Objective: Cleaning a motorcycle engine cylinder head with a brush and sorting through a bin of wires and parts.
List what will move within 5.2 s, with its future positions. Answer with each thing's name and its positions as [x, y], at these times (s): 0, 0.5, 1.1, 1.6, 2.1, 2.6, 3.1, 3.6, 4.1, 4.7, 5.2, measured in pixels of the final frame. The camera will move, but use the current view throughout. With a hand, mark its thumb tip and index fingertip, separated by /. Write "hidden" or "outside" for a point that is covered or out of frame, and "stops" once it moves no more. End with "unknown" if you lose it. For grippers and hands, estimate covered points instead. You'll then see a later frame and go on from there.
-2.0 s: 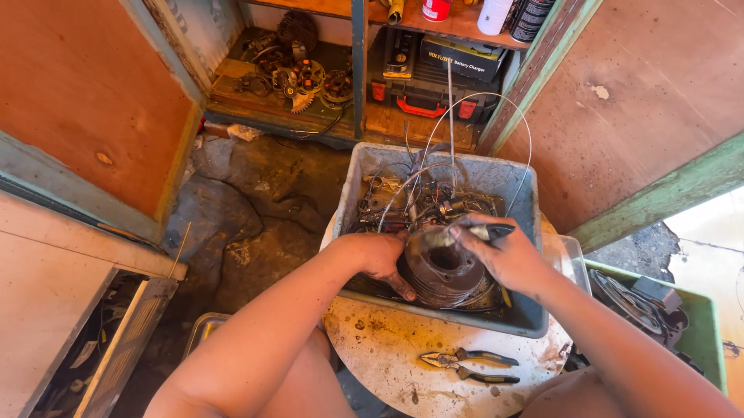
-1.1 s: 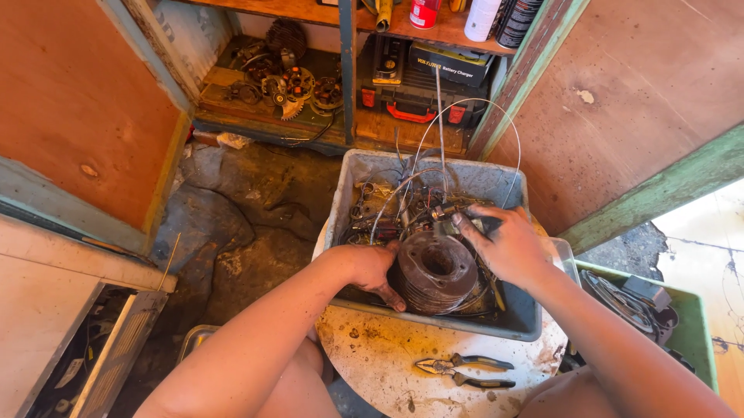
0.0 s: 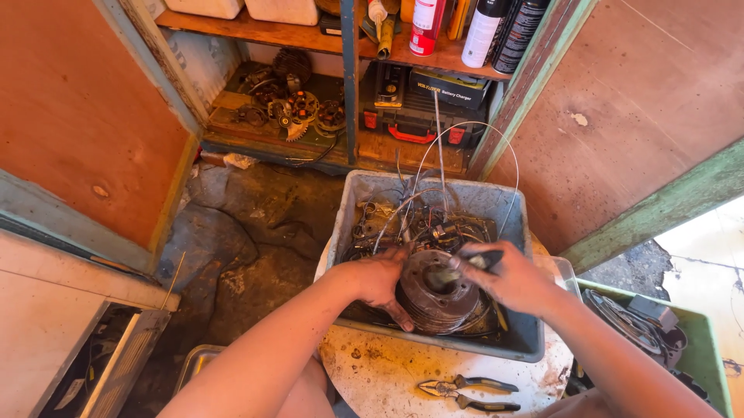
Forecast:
black-handled paintbrush: [465, 266] [481, 269] [541, 283] [513, 269] [488, 266] [474, 270] [507, 245] [498, 250] [529, 337] [529, 337] hidden
left hand: [420, 335]/[411, 245] [440, 341]/[431, 245] [441, 326]/[430, 247] [436, 326]/[427, 251] [461, 334]/[436, 249] [448, 330]/[432, 249] [456, 314]/[424, 242] [431, 251]/[400, 267] [427, 249]/[418, 270] [420, 241]/[418, 260] [428, 268]/[414, 266]
right hand: [458, 276]/[453, 268] [466, 275]/[468, 261] [550, 281]/[553, 289] [506, 265]/[503, 270] [476, 264]/[480, 252] [461, 270]/[460, 262] [505, 240]/[500, 232] [495, 259]/[480, 251] [467, 274]/[474, 281] [450, 283]/[467, 289] [436, 292]/[464, 256]

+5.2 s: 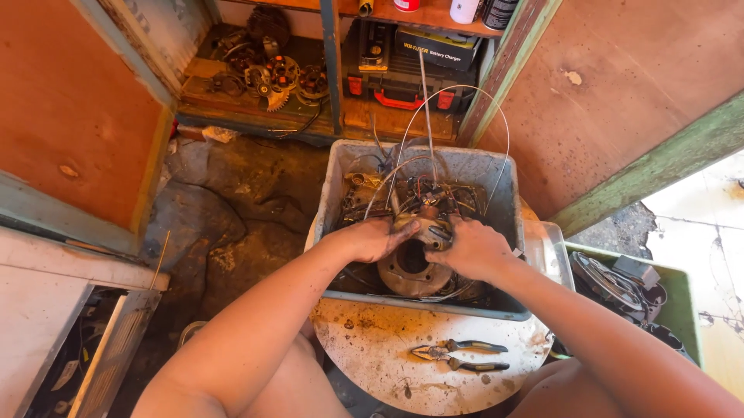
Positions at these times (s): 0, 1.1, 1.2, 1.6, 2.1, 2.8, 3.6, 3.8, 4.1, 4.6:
black-handled paintbrush: hidden [548, 248] [547, 246] [528, 225] [502, 241] [471, 337] [458, 340] [464, 341] [474, 340] [482, 345]
left hand: [415, 236]/[402, 235] [420, 268]/[419, 213] [420, 268]/[419, 214] [420, 268]/[418, 213] [410, 256]/[415, 212] [416, 292]/[415, 265] [421, 280]/[412, 263] [415, 280]/[406, 270] [406, 277]/[397, 273] [408, 281]/[402, 267]
right hand: [425, 260]/[452, 223] [558, 245]/[556, 245] [560, 242]/[557, 245] [528, 221]/[525, 223] [504, 245]/[506, 256] [455, 331]/[456, 309] [456, 347]/[452, 323] [456, 343]/[452, 322] [466, 340]/[463, 318] [472, 344]/[469, 323]

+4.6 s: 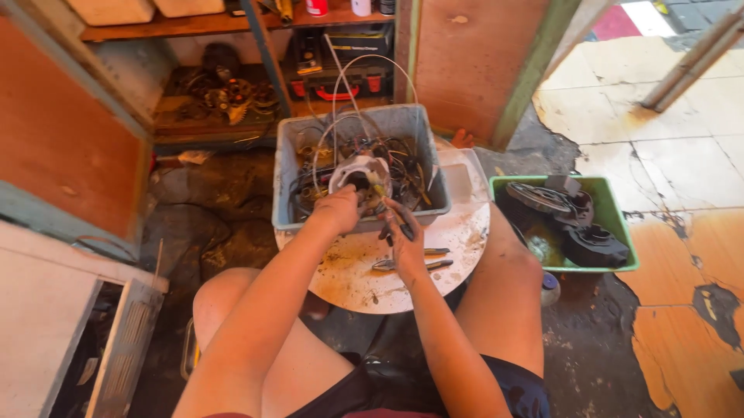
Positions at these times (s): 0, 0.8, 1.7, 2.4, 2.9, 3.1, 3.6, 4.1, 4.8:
finned metal engine cylinder: [359, 183] [349, 178] [349, 175] [347, 168] [351, 180] stops
black-handled paintbrush: [391, 206] [498, 163] [435, 132] [397, 142] [390, 142] [389, 145] [395, 144] [404, 146] [402, 149]
left hand: [356, 210]/[351, 202] [360, 204]/[353, 190] [363, 199]/[351, 189] [362, 190]/[350, 182] [354, 167]/[351, 138] [354, 175]/[360, 149] stops
right hand: [386, 210]/[385, 201] [500, 144]/[497, 145] [443, 123]/[438, 130] [404, 129]/[403, 137] [390, 135]/[400, 136] [387, 134]/[386, 142] [391, 127]/[390, 147] [393, 134]/[392, 147] [391, 134]/[388, 149]

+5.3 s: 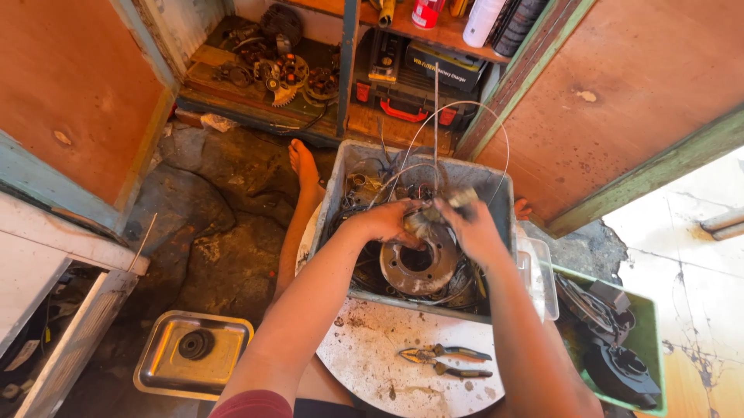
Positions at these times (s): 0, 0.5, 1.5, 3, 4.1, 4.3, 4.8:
black-handled paintbrush: [442, 209] [459, 201] [473, 204] [488, 212] [466, 237] [444, 260] [466, 240]
right hand: [449, 207]/[450, 200] [447, 194]/[446, 208] [459, 192]/[452, 201] [482, 200]/[465, 200] [473, 192]/[459, 215] [457, 209]/[441, 229] [472, 204]/[463, 216]

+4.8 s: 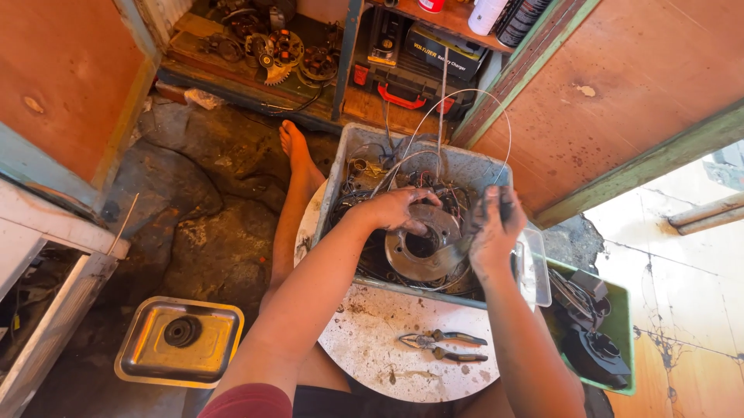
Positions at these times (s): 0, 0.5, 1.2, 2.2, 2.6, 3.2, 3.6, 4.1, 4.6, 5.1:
black-handled paintbrush: [482, 223] [506, 252] [497, 232] [451, 262] [439, 263] [450, 255] [457, 242] [441, 239] [474, 244] [450, 254]
left hand: [425, 236]/[436, 204] [436, 224]/[436, 197] [441, 233]/[436, 204] [391, 143]/[406, 163] [393, 144]/[406, 165] [396, 149]/[407, 170] stops
right hand: [492, 187]/[478, 200] [521, 227]/[496, 243] [506, 227]/[495, 231] [447, 254]/[438, 260] [441, 258]/[431, 263] [446, 251]/[439, 254] [462, 240]/[454, 236] [442, 246]/[440, 241] [492, 245]/[472, 245] [451, 251]/[446, 262]

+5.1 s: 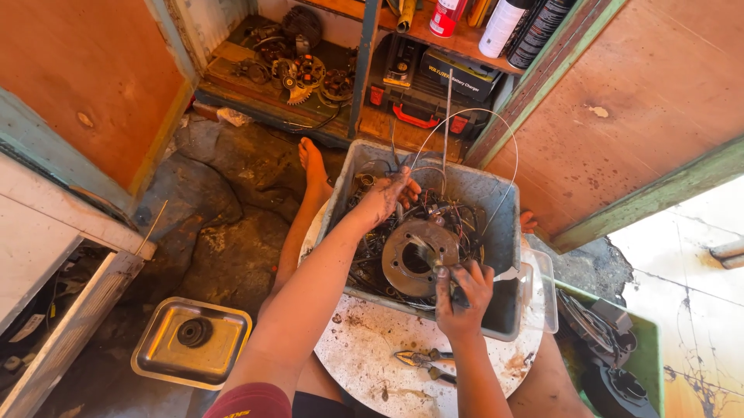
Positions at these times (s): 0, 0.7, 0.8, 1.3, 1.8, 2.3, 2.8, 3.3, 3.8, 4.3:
black-handled paintbrush: [443, 272] [445, 273] [440, 272] [489, 302] [468, 327] [476, 307] [463, 293] [460, 308] [445, 306] [482, 307]
left hand: [406, 168]/[417, 188] [410, 168]/[419, 190] [414, 173]/[421, 192] [437, 218]/[439, 230] [437, 213]/[440, 229] stops
right hand: [443, 268]/[438, 280] [447, 266]/[441, 276] [435, 268]/[432, 273] [486, 286]/[478, 289] [457, 326]/[469, 316] [479, 305]/[485, 308] [471, 289]/[461, 299] [447, 294]/[440, 292] [484, 295]/[451, 286] [482, 295]/[465, 291]

